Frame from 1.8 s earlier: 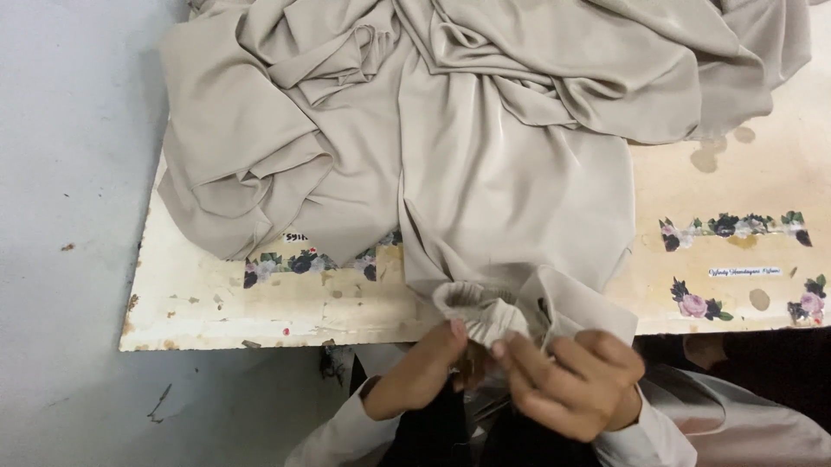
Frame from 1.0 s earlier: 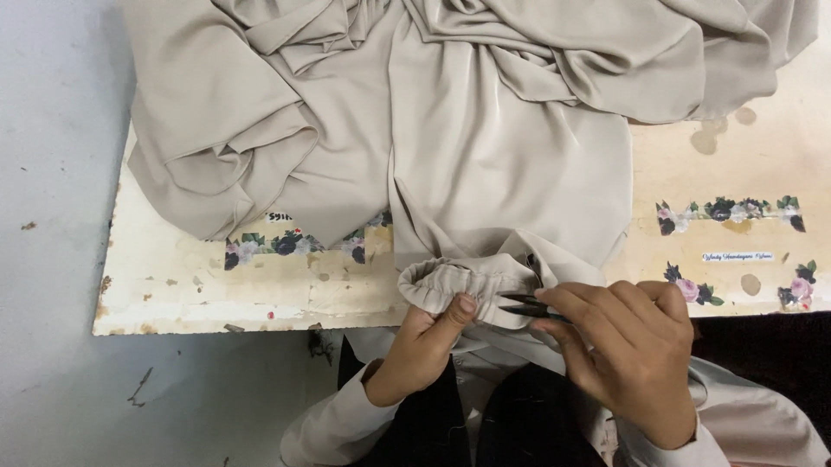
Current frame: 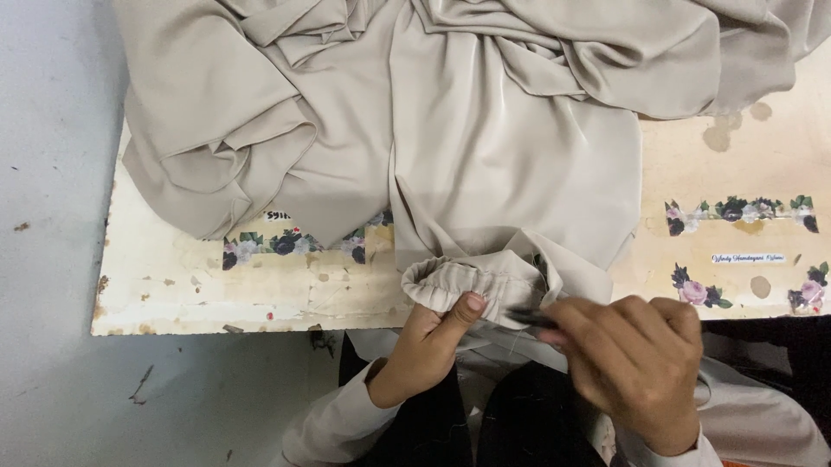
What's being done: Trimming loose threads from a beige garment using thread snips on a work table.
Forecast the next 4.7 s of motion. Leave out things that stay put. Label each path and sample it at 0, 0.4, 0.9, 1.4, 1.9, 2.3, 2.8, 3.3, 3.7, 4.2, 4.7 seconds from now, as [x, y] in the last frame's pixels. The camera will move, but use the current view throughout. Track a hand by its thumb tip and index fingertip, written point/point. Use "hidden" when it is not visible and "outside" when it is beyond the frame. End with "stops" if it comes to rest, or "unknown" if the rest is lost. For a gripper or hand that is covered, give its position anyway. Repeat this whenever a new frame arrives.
thread snips with teal handle: [535, 319] [538, 317] [542, 328] [556, 326] [550, 316] [555, 310] [550, 322] [586, 325] [575, 322] [543, 378] [682, 296]
left hand: [479, 296]/[477, 316] [481, 301]/[500, 290] [481, 299]/[499, 279] [481, 303]/[501, 277] [484, 300]/[506, 273] [480, 299]/[499, 273] [475, 302]/[493, 289] [461, 297]/[477, 287] [448, 296]/[448, 293] [487, 308]/[493, 297] [489, 335]/[487, 287]
right hand: [539, 325]/[547, 305] [537, 324]/[551, 303] [537, 334]/[549, 316] [554, 324]/[556, 317] [545, 315]/[551, 310] [549, 309]/[552, 304] [521, 327]/[541, 293] [536, 327]/[534, 310] [542, 339]/[528, 280] [531, 360]/[524, 334] [651, 280]/[640, 275]

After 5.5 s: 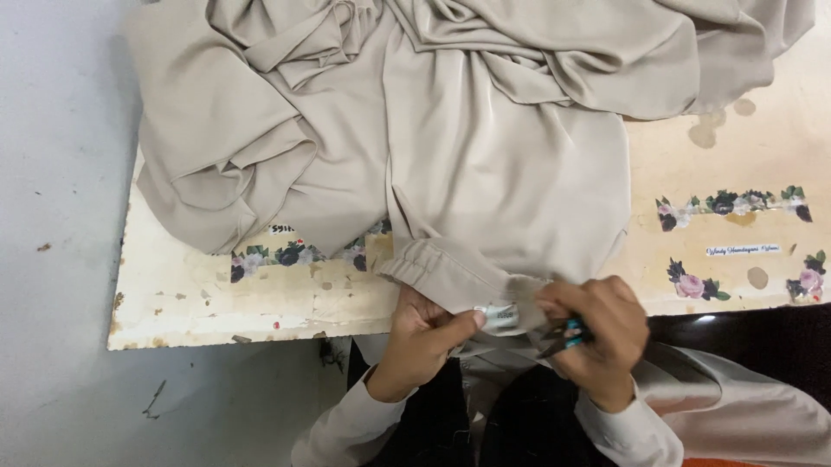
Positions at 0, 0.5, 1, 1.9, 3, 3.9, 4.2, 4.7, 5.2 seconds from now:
thread snips with teal handle: [566, 337] [527, 323] [528, 322] [512, 321] hidden [537, 342] [565, 344] [512, 317] [555, 306]
left hand: [481, 316]/[466, 275] [480, 318]/[455, 268] [480, 319]/[457, 265] [495, 323]/[471, 259] [485, 318]/[467, 265] [495, 327]/[489, 295] [477, 325]/[460, 276] [466, 333]/[433, 250] [466, 329]/[429, 249]
right hand: [533, 310]/[537, 291] [509, 318]/[528, 312] [512, 316]/[529, 313] [503, 324]/[530, 316] [502, 352]/[505, 347] [534, 323]/[514, 311] [533, 342]/[531, 349] [521, 313]/[510, 297] [532, 321]/[533, 297]

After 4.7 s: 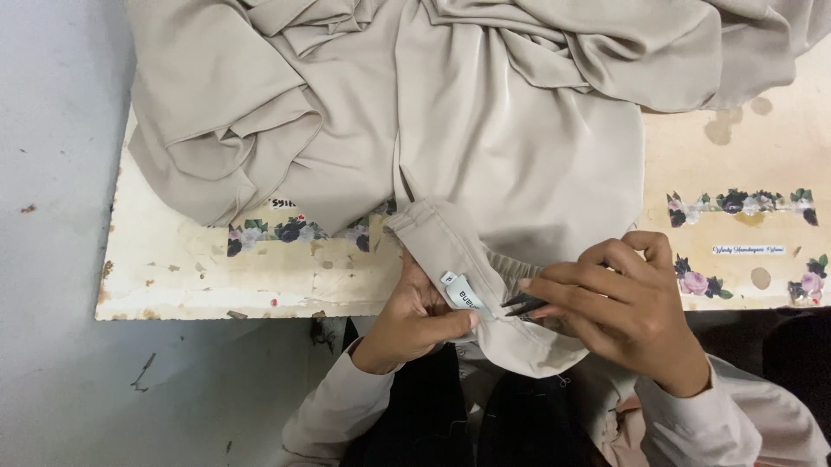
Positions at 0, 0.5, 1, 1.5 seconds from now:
thread snips with teal handle: [526, 304] [570, 295] [590, 302] [554, 321]
left hand: [473, 318]/[442, 232] [473, 314]/[438, 231] [464, 307]/[433, 229] [492, 319]/[487, 297]
right hand: [536, 299]/[526, 283] [545, 309]/[548, 284] [561, 308]/[555, 304] [516, 309]/[514, 303]

